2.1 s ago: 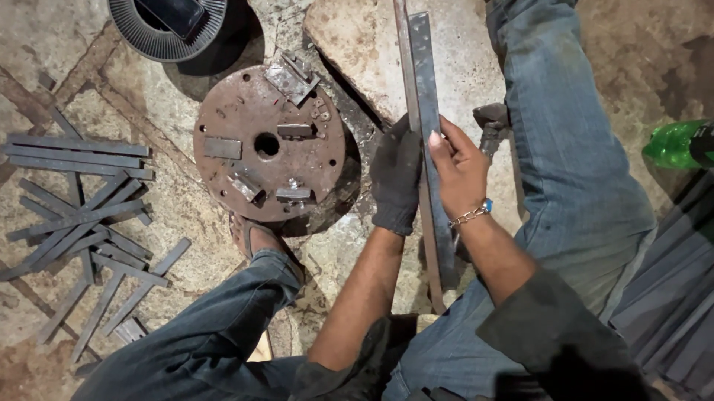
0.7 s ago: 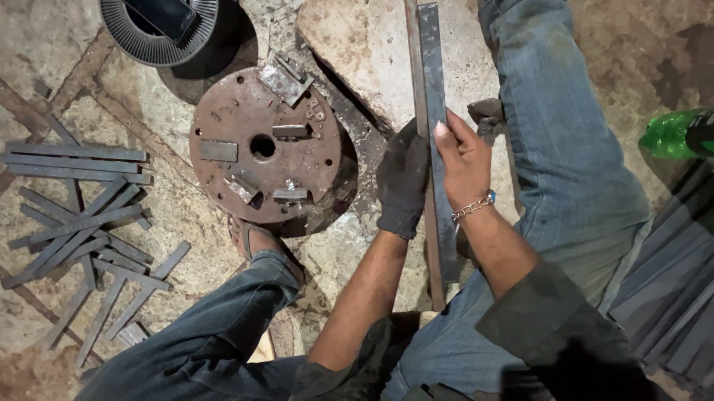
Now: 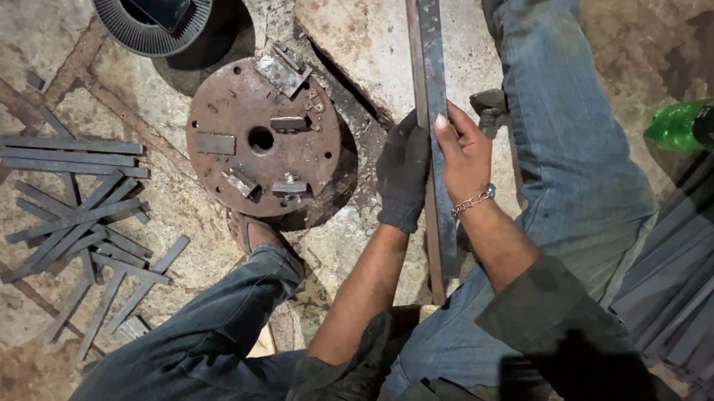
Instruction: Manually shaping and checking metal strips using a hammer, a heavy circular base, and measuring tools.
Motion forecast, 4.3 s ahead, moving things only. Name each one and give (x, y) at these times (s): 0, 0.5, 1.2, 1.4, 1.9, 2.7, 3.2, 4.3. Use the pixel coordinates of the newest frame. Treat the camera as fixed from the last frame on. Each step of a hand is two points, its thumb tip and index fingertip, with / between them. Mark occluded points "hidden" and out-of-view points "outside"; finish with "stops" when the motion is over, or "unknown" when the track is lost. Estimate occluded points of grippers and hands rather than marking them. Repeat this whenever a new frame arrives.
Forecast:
flat blue-gray steel strip: (440, 145) (453, 143) (430, 155) (430, 154) (434, 149) (437, 149) (459, 137) (435, 145)
long rusty straightedge bar: (424, 139) (421, 141) (414, 143) (415, 144) (419, 142) (421, 141) (404, 140) (421, 140)
left hand: (420, 127)/(418, 112) (418, 125)/(415, 112) (409, 124)/(409, 108) (408, 125)/(409, 109) (416, 123)/(416, 114) (421, 127)/(421, 111) (400, 119)/(396, 111) (417, 126)/(418, 110)
right hand: (440, 122)/(438, 102) (459, 117)/(446, 101) (429, 127)/(433, 102) (430, 127)/(434, 104) (434, 122)/(439, 99) (437, 122)/(441, 99) (480, 104)/(445, 86) (432, 122)/(438, 100)

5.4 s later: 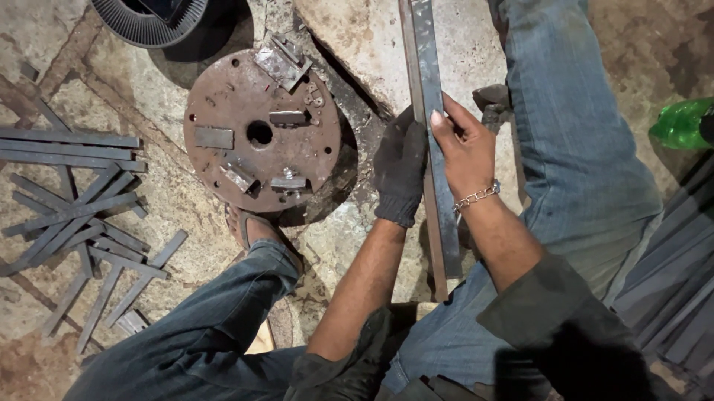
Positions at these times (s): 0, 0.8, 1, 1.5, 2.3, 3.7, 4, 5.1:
flat blue-gray steel strip: (436, 143) (432, 146) (440, 144) (460, 143) (386, 163) (283, 161) (284, 165) (286, 134)
long rusty straightedge bar: (422, 136) (418, 141) (417, 138) (425, 143) (442, 98) stops
metal-handled hammer: (491, 123) (491, 123) (491, 123) (491, 123) (491, 123) (339, 181) (322, 185) (315, 183)
left hand: (417, 123)/(417, 107) (411, 124)/(410, 112) (415, 124)/(412, 113) (437, 108)/(420, 101) (365, 218)/(360, 215) (285, 213)/(290, 218) (284, 221)/(290, 224) (289, 192)/(291, 189)
right hand: (433, 118)/(437, 96) (431, 119)/(432, 97) (442, 122)/(446, 104) (464, 123)/(473, 105) (391, 170)/(400, 150) (340, 217)/(349, 199) (328, 209)/(340, 196) (317, 203)/(341, 197)

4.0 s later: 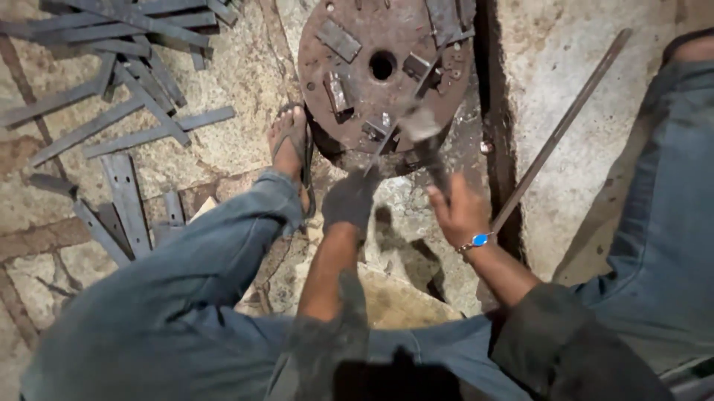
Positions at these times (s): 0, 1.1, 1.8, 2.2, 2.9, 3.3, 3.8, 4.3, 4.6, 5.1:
flat blue-gray steel strip: (404, 118) (424, 89) (393, 124) (386, 123) (416, 96) (430, 83) (422, 106) (397, 123) (394, 129) (401, 126)
metal-handled hammer: (433, 162) (428, 156) (450, 157) (456, 138) (459, 138) (429, 164) (442, 162) (477, 127) (475, 130) (444, 132)
left hand: (373, 173)/(364, 176) (391, 147)/(385, 144) (367, 190)/(368, 179) (336, 150)/(332, 141) (383, 160)/(389, 144) (392, 140)/(387, 142) (388, 171)/(395, 150) (378, 165)/(365, 176) (378, 165)/(366, 175) (385, 160)/(372, 171)
right hand: (432, 188)/(448, 183) (427, 177)/(447, 184) (441, 179)/(453, 179) (449, 172)/(462, 176) (449, 168)/(463, 172) (436, 189)/(454, 189) (446, 190)/(461, 191) (464, 159)/(473, 161) (467, 150)/(473, 164) (446, 162)/(462, 167)

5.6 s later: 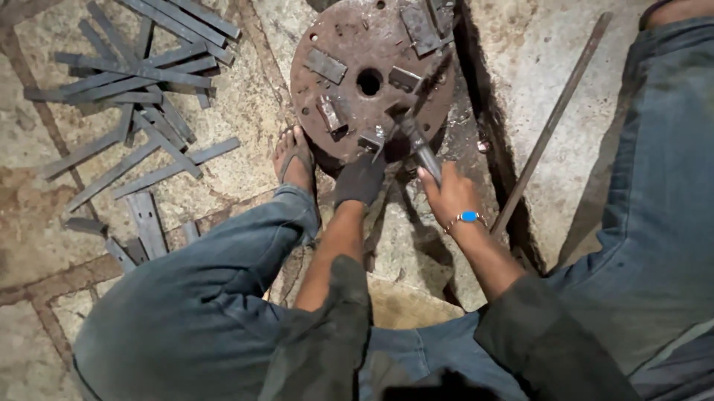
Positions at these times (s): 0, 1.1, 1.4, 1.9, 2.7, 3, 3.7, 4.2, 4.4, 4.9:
flat blue-gray steel strip: (406, 114) (400, 82) (400, 75) (397, 92) (392, 117) (390, 122) (437, 100) (551, 124) (617, 119) (663, 161)
metal-handled hammer: (422, 149) (430, 143) (409, 147) (407, 153) (432, 104) (423, 114) (578, 178) (665, 162) stops
left hand: (381, 164)/(379, 156) (377, 148)/(368, 152) (374, 144)/(368, 145) (371, 156)/(364, 157) (374, 171)/(363, 174) (372, 180)/(363, 176) (423, 172)/(413, 181) (508, 209)/(501, 197) (569, 204)/(549, 199) (621, 130)/(591, 119)
right hand: (423, 171)/(442, 174) (432, 179)/(446, 182) (419, 174)/(435, 179) (419, 182)/(438, 185) (429, 138)/(445, 145) (420, 150)/(439, 157) (536, 190)/(555, 200) (530, 139)/(555, 134) (593, 141)/(608, 133) (674, 157)/(659, 167)

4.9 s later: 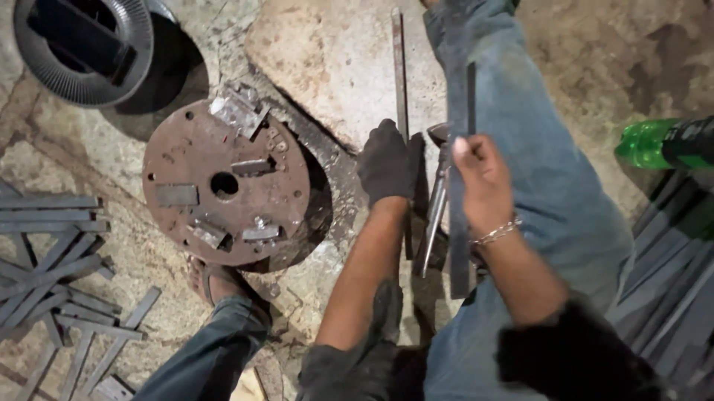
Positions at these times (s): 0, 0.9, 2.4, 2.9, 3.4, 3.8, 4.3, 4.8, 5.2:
flat blue-gray steel strip: (459, 150) (387, 190) (382, 190) (380, 188) (399, 178) (376, 190) (376, 192) (370, 185) (374, 181)
long rusty straightedge bar: (404, 150) (368, 171) (382, 171) (377, 170) (361, 175) (368, 177) (374, 176) (371, 166) (372, 161)
left hand: (420, 136)/(395, 136) (349, 176)/(355, 156) (357, 174)/(358, 157) (353, 173)/(355, 156) (328, 173)/(334, 158) (340, 174)/(346, 160) (346, 176)/(353, 160) stops
right hand: (462, 145)/(461, 155) (384, 179)/(390, 185) (378, 182)/(382, 189) (376, 182)/(379, 186) (409, 169)/(383, 163) (376, 185)/(379, 175) (375, 188)/(377, 178) stops

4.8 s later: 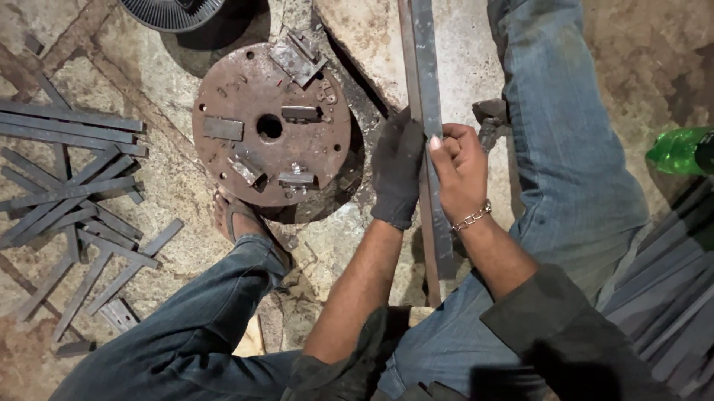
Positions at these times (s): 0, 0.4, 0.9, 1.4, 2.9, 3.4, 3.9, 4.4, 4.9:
flat blue-gray steel strip: (433, 136) (438, 132) (441, 127) (447, 126) (450, 125) (444, 130) (445, 151) (455, 157) (437, 144)
long rusty straightedge bar: (418, 134) (422, 128) (425, 124) (431, 125) (434, 124) (428, 127) (425, 141) (432, 159) (392, 131)
left hand: (414, 124)/(415, 112) (419, 123)/(417, 106) (423, 121)/(422, 106) (424, 125)/(423, 107) (430, 126)/(428, 110) (422, 127)/(422, 111) (421, 120)/(421, 114) (435, 118)/(435, 122) (398, 103)/(403, 111)
right hand: (434, 142)/(438, 132) (440, 143)/(444, 133) (444, 142)/(449, 131) (449, 140)/(454, 129) (450, 136)/(452, 126) (444, 140)/(445, 130) (445, 140)/(449, 135) (457, 141)/(460, 138) (436, 141)/(440, 134)

